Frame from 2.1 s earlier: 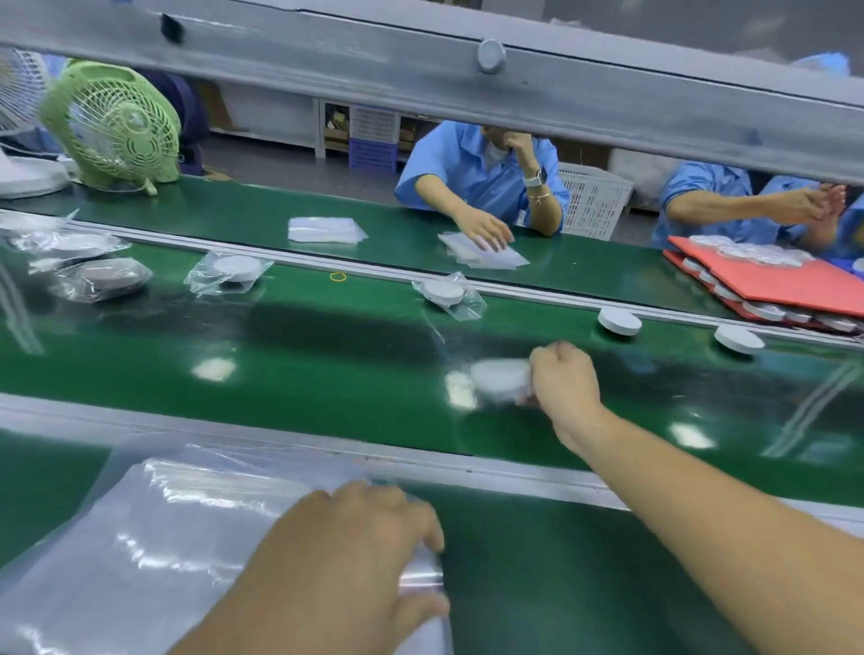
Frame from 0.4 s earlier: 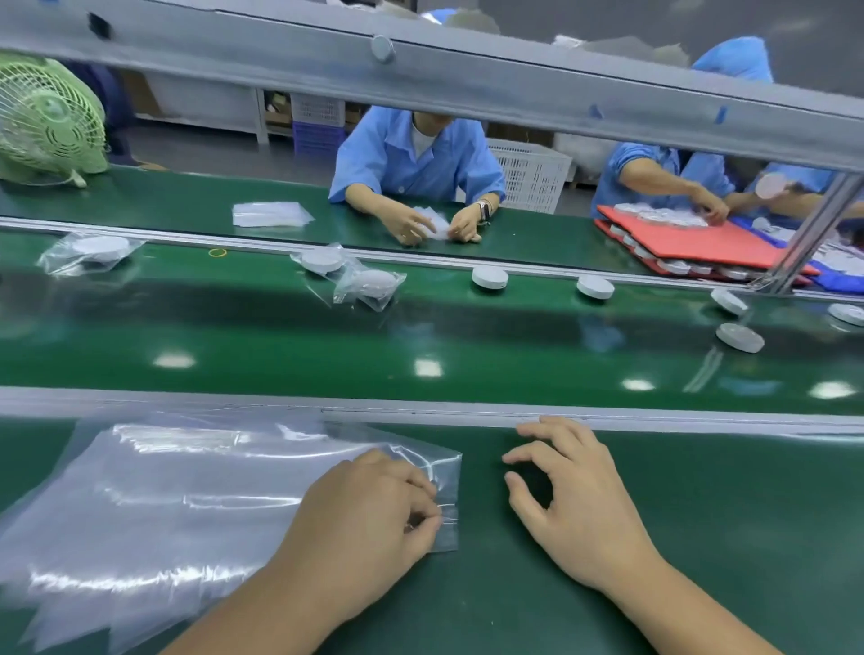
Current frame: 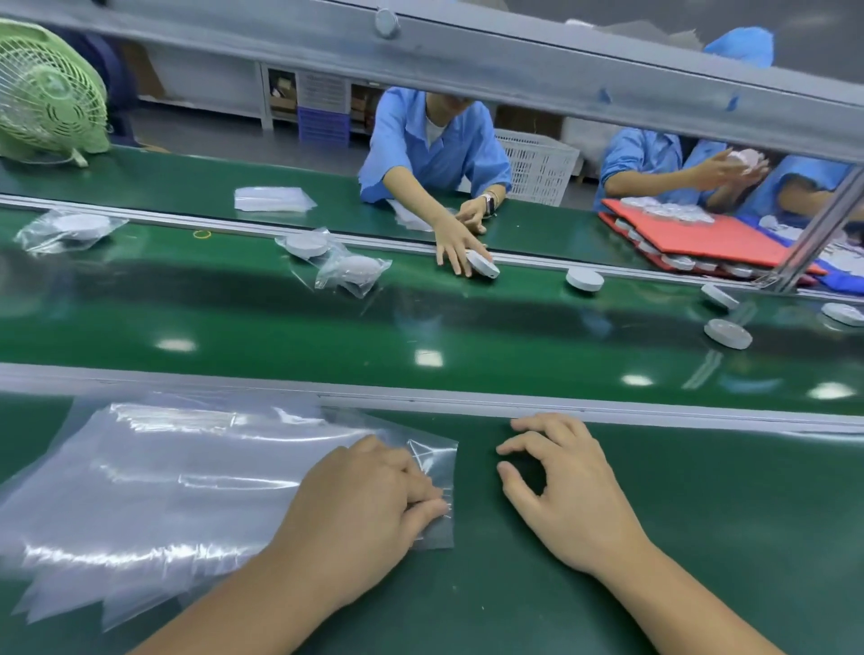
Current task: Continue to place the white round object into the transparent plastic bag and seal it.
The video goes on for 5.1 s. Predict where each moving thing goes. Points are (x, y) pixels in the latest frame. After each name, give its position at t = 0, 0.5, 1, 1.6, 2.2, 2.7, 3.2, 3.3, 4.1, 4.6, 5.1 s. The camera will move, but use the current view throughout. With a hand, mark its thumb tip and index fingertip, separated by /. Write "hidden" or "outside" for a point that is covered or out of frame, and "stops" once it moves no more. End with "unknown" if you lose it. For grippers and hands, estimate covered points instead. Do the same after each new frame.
white round disc: (728, 334) (728, 334) (728, 334) (728, 334) (728, 334) (728, 334) (728, 334) (728, 334) (728, 334) (545, 310) (526, 307)
clear plastic bag: (432, 479) (434, 476) (440, 472) (444, 473) (444, 473) (444, 473) (444, 473) (444, 473) (441, 471) (448, 442) (444, 361)
left hand: (449, 489)/(451, 485) (438, 504)/(440, 509) (442, 521)/(445, 526) (452, 564)/(453, 524) (451, 519)/(451, 511) (454, 488)/(459, 471) (452, 489)/(456, 472) (452, 490)/(456, 475) (441, 485)/(438, 487) (441, 437)/(444, 446) (435, 349)/(437, 365)
right hand: (504, 469)/(497, 455) (505, 467)/(496, 454) (504, 466)/(495, 452) (501, 466)/(495, 452) (505, 466)/(496, 451) (503, 468)/(497, 454) (504, 464)/(497, 454) (504, 464)/(496, 455) (502, 465)/(495, 441) (534, 326)/(556, 311) (533, 312)/(541, 306)

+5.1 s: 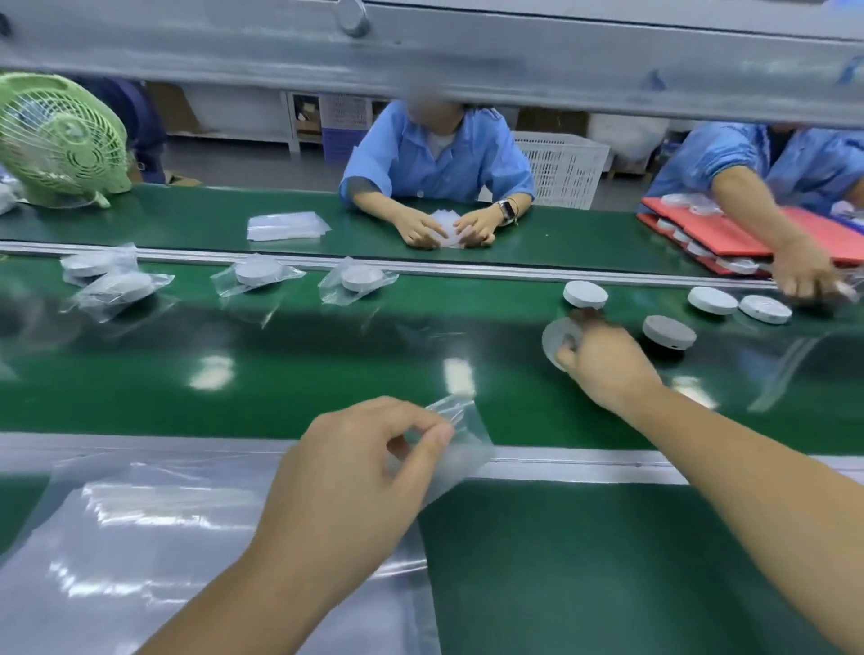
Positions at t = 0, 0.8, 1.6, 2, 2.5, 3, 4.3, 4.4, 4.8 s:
white round disc: (562, 343) outside (258, 334) stops
clear plastic bag: (456, 443) (475, 638) (241, 345) stops
white round disc: (668, 332) (668, 332) (601, 328) (578, 327) (545, 330) (509, 333) (423, 306) (417, 306) (362, 337)
clear plastic bag: hidden hidden (351, 513) (390, 553) hidden hidden (417, 308) (413, 306) (367, 333)
clear plastic bag: hidden hidden hidden hidden hidden hidden (416, 526) (427, 515) (433, 532)
left hand: (446, 423)/(451, 438) (429, 534)/(429, 497) (414, 599)/(445, 514) (436, 652)/(436, 624) (418, 470)/(432, 464) (396, 448)/(409, 455) (454, 564)/(470, 530) (456, 597)/(460, 600) (449, 525)/(457, 509)
right hand: (569, 341)/(578, 332) (447, 569)/(464, 564) (566, 314)/(581, 340) (568, 342)/(567, 340) (553, 330)/(578, 347) (543, 340)/(523, 328) (463, 323)/(458, 325) (443, 327)/(444, 338) (407, 351)/(400, 352)

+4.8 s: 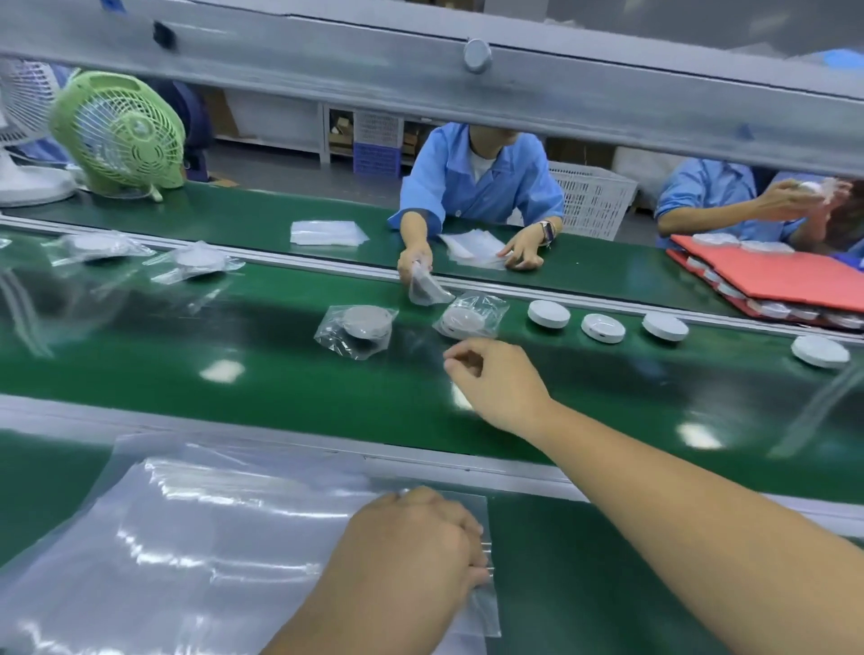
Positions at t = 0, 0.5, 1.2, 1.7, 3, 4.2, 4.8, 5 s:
clear plastic bag: (477, 540) (475, 546) (491, 521) (482, 554) (475, 485) (494, 525) (480, 525) (482, 534)
left hand: (495, 535)/(498, 521) (483, 514)/(483, 511) (513, 533)/(502, 491) (500, 538)/(492, 510) (464, 462)/(467, 476) (492, 525)/(482, 515) (488, 524)/(482, 511) (489, 533)/(480, 523)
right hand: (451, 362)/(443, 362) (507, 474)/(492, 469) (501, 483)/(492, 485) (524, 504)/(492, 492) (484, 505)/(492, 505) (481, 537)/(482, 552) (489, 526)/(472, 539) (523, 525)/(471, 536)

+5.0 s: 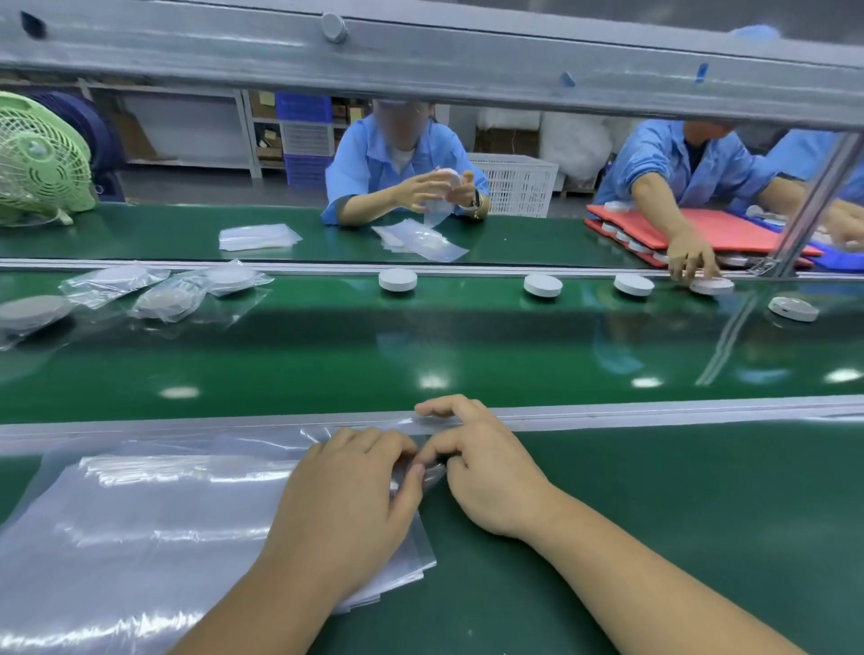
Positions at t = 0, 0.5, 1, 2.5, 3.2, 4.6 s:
clear plastic bag: (421, 469) (404, 480) (408, 481) (418, 483) (432, 495) (424, 493)
left hand: (422, 461)/(417, 459) (427, 476)/(413, 477) (429, 479)/(421, 459) (437, 482)/(425, 472) (437, 486)/(420, 481) (476, 487)/(435, 471)
right hand: (459, 458)/(413, 476) (417, 444)/(409, 472) (428, 456)/(418, 477) (442, 456)/(427, 484) (443, 457)/(444, 499) (466, 385)/(447, 441)

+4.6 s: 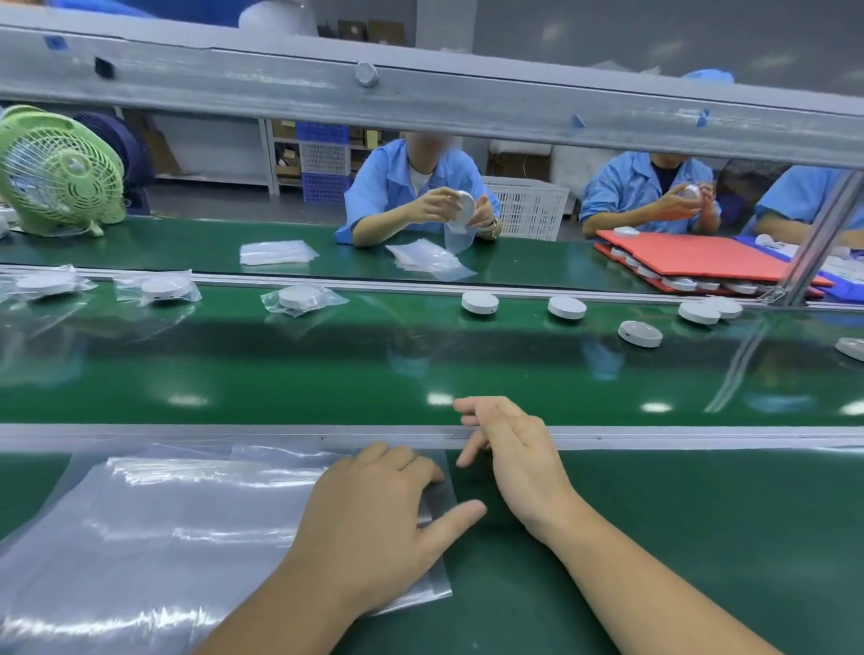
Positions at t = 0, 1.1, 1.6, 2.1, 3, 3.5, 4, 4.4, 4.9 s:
white round disc: (640, 334) (640, 334) (640, 334) (640, 334) (508, 318) (489, 322) (532, 455) (566, 485) (460, 362)
clear plastic bag: (435, 502) (413, 465) (413, 465) (413, 465) (458, 451) (446, 444) (481, 473) (561, 485) (463, 370)
left hand: (483, 500)/(443, 485) (493, 467)/(491, 522) (547, 528)/(524, 550) (525, 448)/(509, 527) (488, 477)/(494, 453) (469, 492)/(464, 495) (469, 448)/(473, 453) (536, 482)/(529, 436) (454, 421)/(449, 418)
right hand: (476, 402)/(455, 456) (516, 340)/(505, 400) (532, 388)/(470, 439) (491, 334)/(532, 384) (502, 331)/(522, 314) (503, 316)/(512, 315) (557, 463)/(527, 439) (548, 454)/(535, 457) (505, 365)/(493, 374)

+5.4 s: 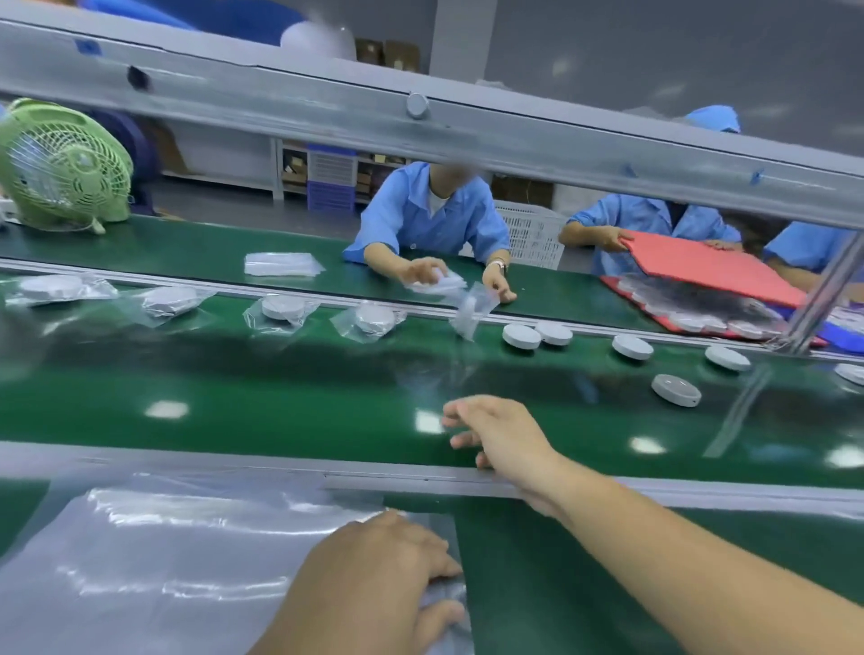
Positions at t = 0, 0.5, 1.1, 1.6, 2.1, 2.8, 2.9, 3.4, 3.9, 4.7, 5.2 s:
white round disc: (676, 390) (676, 390) (676, 390) (676, 390) (588, 380) (515, 421) (510, 442) (484, 470) (456, 330) (436, 368) (436, 368)
clear plastic bag: (443, 554) (487, 585) (489, 605) (473, 568) (482, 495) (477, 436) (490, 452) (494, 462) (450, 328) (431, 377) (431, 377)
left hand: (483, 589)/(487, 529) (474, 633)/(471, 614) (477, 575)/(477, 565) (452, 537)/(462, 546) (467, 492)/(454, 502) (460, 420)/(466, 431) (466, 428)/(476, 439) (454, 407)/(468, 394) (486, 384)/(475, 354) (469, 605)/(446, 555) (474, 566)/(461, 541)
right hand: (462, 402)/(445, 408) (491, 517)/(491, 540) (489, 525)/(488, 541) (490, 512)/(492, 536) (572, 392)/(598, 377) (527, 445)/(503, 412) (522, 456)/(493, 424) (470, 439)/(476, 444) (455, 345)/(452, 353) (539, 494)/(515, 521) (512, 500)/(498, 539)

